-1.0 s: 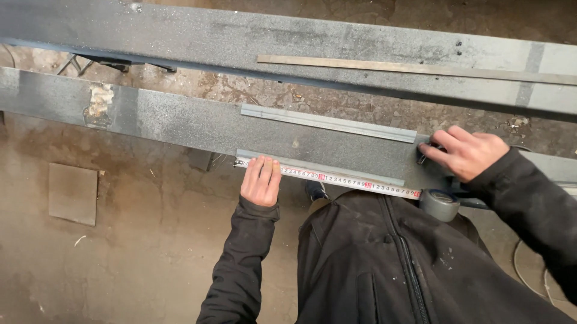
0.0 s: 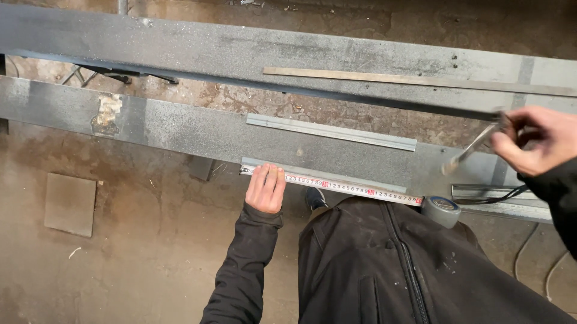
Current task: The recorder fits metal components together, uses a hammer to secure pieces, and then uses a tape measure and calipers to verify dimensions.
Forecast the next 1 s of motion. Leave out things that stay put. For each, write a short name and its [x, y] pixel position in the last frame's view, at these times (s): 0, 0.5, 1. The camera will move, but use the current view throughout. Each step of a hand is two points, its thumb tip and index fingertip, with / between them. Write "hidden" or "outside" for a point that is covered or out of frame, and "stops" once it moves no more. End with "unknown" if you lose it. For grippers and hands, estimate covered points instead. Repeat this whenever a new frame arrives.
small metal calipers: [475, 145] [403, 162] [376, 171]
right hand: [493, 135]/[501, 127] [405, 185]/[403, 185] [385, 194]/[387, 184]

